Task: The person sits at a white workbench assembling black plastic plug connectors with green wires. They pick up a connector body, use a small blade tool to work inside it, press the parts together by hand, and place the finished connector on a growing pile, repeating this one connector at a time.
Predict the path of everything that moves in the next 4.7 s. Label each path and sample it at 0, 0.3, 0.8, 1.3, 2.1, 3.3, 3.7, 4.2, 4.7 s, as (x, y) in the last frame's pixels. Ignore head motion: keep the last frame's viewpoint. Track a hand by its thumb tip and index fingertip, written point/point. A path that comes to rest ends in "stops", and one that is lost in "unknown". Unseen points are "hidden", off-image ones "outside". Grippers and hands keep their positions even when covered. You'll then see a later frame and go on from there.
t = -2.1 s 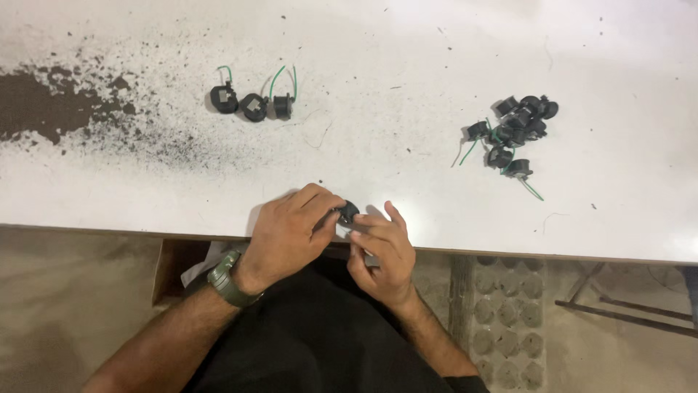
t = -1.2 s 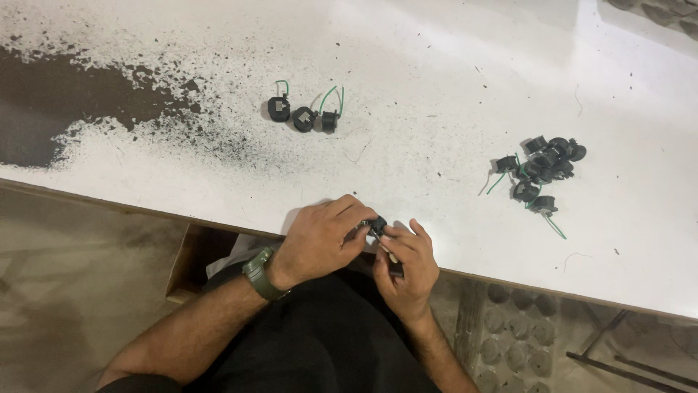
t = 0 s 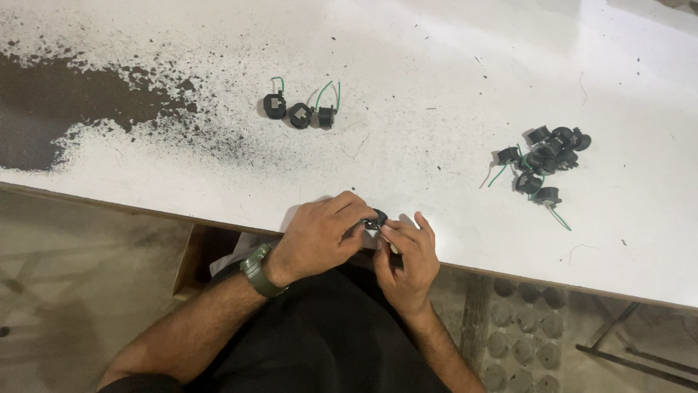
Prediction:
black connector with green wire: (375, 218) (374, 217) (372, 218) (374, 216) (508, 188) (508, 188) (456, 181) (434, 186) (434, 186)
small blade tool with taped handle: (389, 242) (389, 243) (400, 214) (390, 203) (538, 192) (400, 212) stops
bunch of black connector bodies without wires: (562, 144) (562, 144) (562, 144) (562, 144) (562, 144) (562, 144) (562, 144) (562, 144) (534, 143)
bunch of black connectors with green wires: (529, 175) (529, 175) (529, 175) (529, 175) (529, 175) (529, 175) (491, 157) (467, 149) (454, 158)
left hand: (362, 228)/(370, 215) (359, 227)/(367, 214) (360, 229)/(369, 212) (362, 231)/(368, 215) (354, 258)/(357, 241) (369, 234)/(369, 221) (358, 217)/(357, 204) (332, 223)/(332, 210) (335, 231)/(335, 217)
right hand: (380, 238)/(384, 229) (378, 238)/(385, 228) (389, 240)/(394, 220) (374, 231)/(387, 206) (513, 206)/(538, 195) (572, 207)/(607, 191) (458, 192)/(484, 161) (436, 142)/(466, 105) (548, 127)/(546, 115)

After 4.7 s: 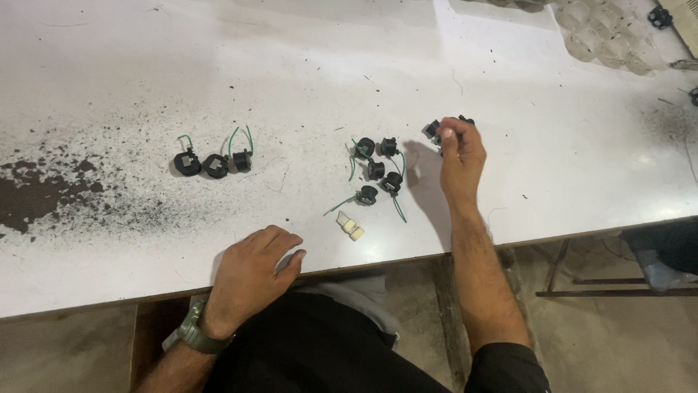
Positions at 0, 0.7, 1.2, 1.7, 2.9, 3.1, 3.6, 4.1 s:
black connector with green wire: (366, 195) (366, 195) (366, 195) (366, 195) (366, 195) (393, 182) (377, 169) (347, 154)
bunch of black connector bodies without wires: (445, 131) (478, 120) (442, 133) (427, 173) (585, 139) stops
bunch of black connectors with green wires: (380, 162) (380, 162) (380, 162) (380, 162) (380, 162) (389, 152) (380, 155) (348, 140)
left hand: (300, 255)/(297, 242) (308, 239)/(305, 228) (331, 246)/(327, 232) (335, 238)/(332, 229) (351, 227)/(347, 221) (349, 221)/(345, 214) (322, 241)/(318, 234) (278, 176)/(275, 148)
right hand: (445, 117)/(441, 108) (402, 116)/(416, 86) (428, 131)/(441, 115) (427, 174)/(433, 151) (444, 172)/(454, 136) (385, 194)/(384, 152) (353, 176)/(359, 140) (320, 157)/(316, 133)

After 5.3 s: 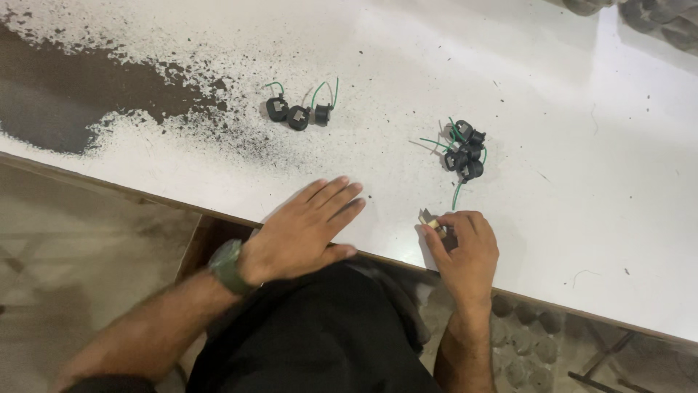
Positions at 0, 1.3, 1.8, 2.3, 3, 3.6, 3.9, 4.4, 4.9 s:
black connector with green wire: (323, 114) (322, 164) (315, 207) (328, 214) (336, 217) (339, 221) (334, 213) (331, 210) (336, 213)
small blade tool with taped handle: (433, 224) (422, 218) (416, 223) (414, 215) (382, 205) (356, 208) (360, 199) (374, 201) (373, 204)
left hand: (359, 250)/(364, 197) (338, 173)/(337, 151) (307, 225)/(314, 199) (305, 226)/(310, 208) (320, 228)/(322, 203) (342, 232)/(346, 206) (343, 218)/(340, 209) (325, 216)/(323, 203) (337, 211)/(332, 203)
right hand: (424, 229)/(442, 222) (427, 226)/(435, 219) (412, 232)/(420, 226) (407, 223)/(417, 213) (373, 218)/(367, 207) (352, 236)/(361, 215) (368, 226)/(379, 209) (391, 236)/(404, 218) (390, 241)/(402, 223)

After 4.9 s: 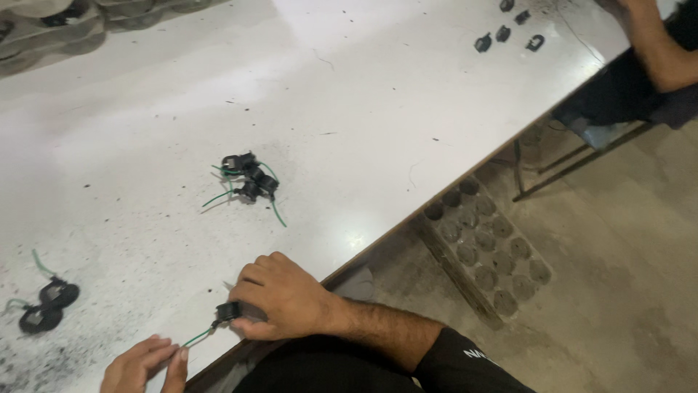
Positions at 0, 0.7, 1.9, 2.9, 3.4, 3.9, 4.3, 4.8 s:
black connector with green wire: (228, 312) (231, 307) (230, 305) (229, 305) (227, 311) (211, 318) (211, 322) (221, 316)
small blade tool with taped handle: (230, 287) (233, 282) (233, 280) (231, 278) (227, 281) (211, 289) (210, 294) (220, 289)
left hand: (190, 339)/(178, 339) (186, 346)/(178, 339) (221, 329)/(211, 319) (220, 329)/(215, 320) (218, 335)/(212, 323) (202, 342)/(197, 331) (202, 348)/(196, 337) (210, 335)/(196, 322)
right hand: (240, 328)/(234, 303) (243, 320)/(239, 297) (243, 319)/(238, 293) (243, 316)/(235, 292) (235, 326)/(228, 300) (217, 336)/(210, 307) (217, 341)/(208, 311) (230, 332)/(222, 306)

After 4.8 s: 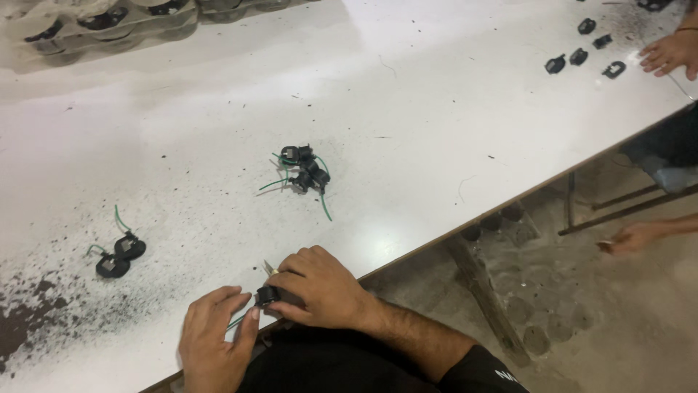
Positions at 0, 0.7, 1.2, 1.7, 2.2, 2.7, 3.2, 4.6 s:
black connector with green wire: (267, 295) (254, 320) (260, 317) (266, 315) (269, 316) (269, 315) (270, 315) (251, 323)
small blade tool with taped handle: (270, 270) (261, 297) (266, 296) (272, 294) (275, 296) (274, 294) (276, 294) (269, 336)
left hand: (255, 310)/(245, 295) (240, 335)/(233, 322) (253, 332)/(249, 323) (256, 335)/(252, 330) (255, 335)/(248, 330) (260, 334)/(255, 330) (265, 327)/(260, 323) (245, 338)/(237, 339)
right hand: (274, 310)/(271, 286) (265, 328)/(260, 306) (270, 327)/(266, 305) (273, 325)/(272, 303) (276, 327)/(275, 304) (275, 326)/(276, 304) (279, 326)/(276, 305) (271, 338)/(269, 332)

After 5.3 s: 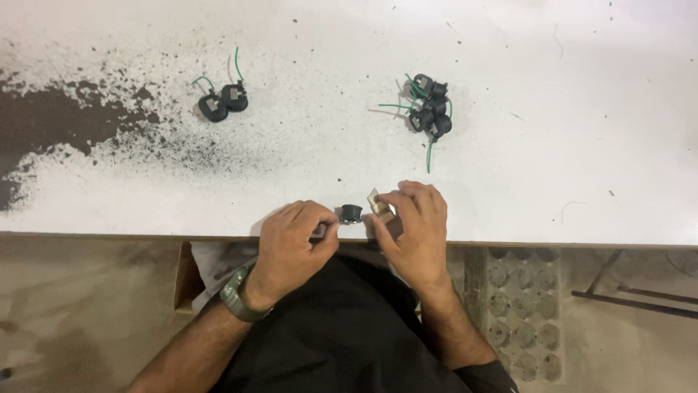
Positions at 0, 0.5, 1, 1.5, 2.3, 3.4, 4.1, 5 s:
black connector with green wire: (350, 213) (358, 221) (355, 216) (354, 220) (354, 222) (371, 234) (475, 148) (475, 148)
small blade tool with taped handle: (380, 206) (398, 209) (364, 244) (363, 248) (365, 251) (371, 214) (417, 198) (384, 228)
left hand: (335, 225)/(330, 222) (342, 231)/(338, 228) (339, 230)/(333, 226) (339, 232)/(331, 228) (337, 234)/(330, 231) (353, 240)/(353, 231) (362, 242)/(362, 238) (385, 250)/(389, 240)
right hand: (374, 218)/(385, 197) (394, 213)/(399, 196) (354, 240)/(364, 234) (354, 241)/(361, 238) (354, 241)/(358, 239) (364, 246)/(368, 219) (406, 218)/(411, 200) (378, 247)/(379, 245)

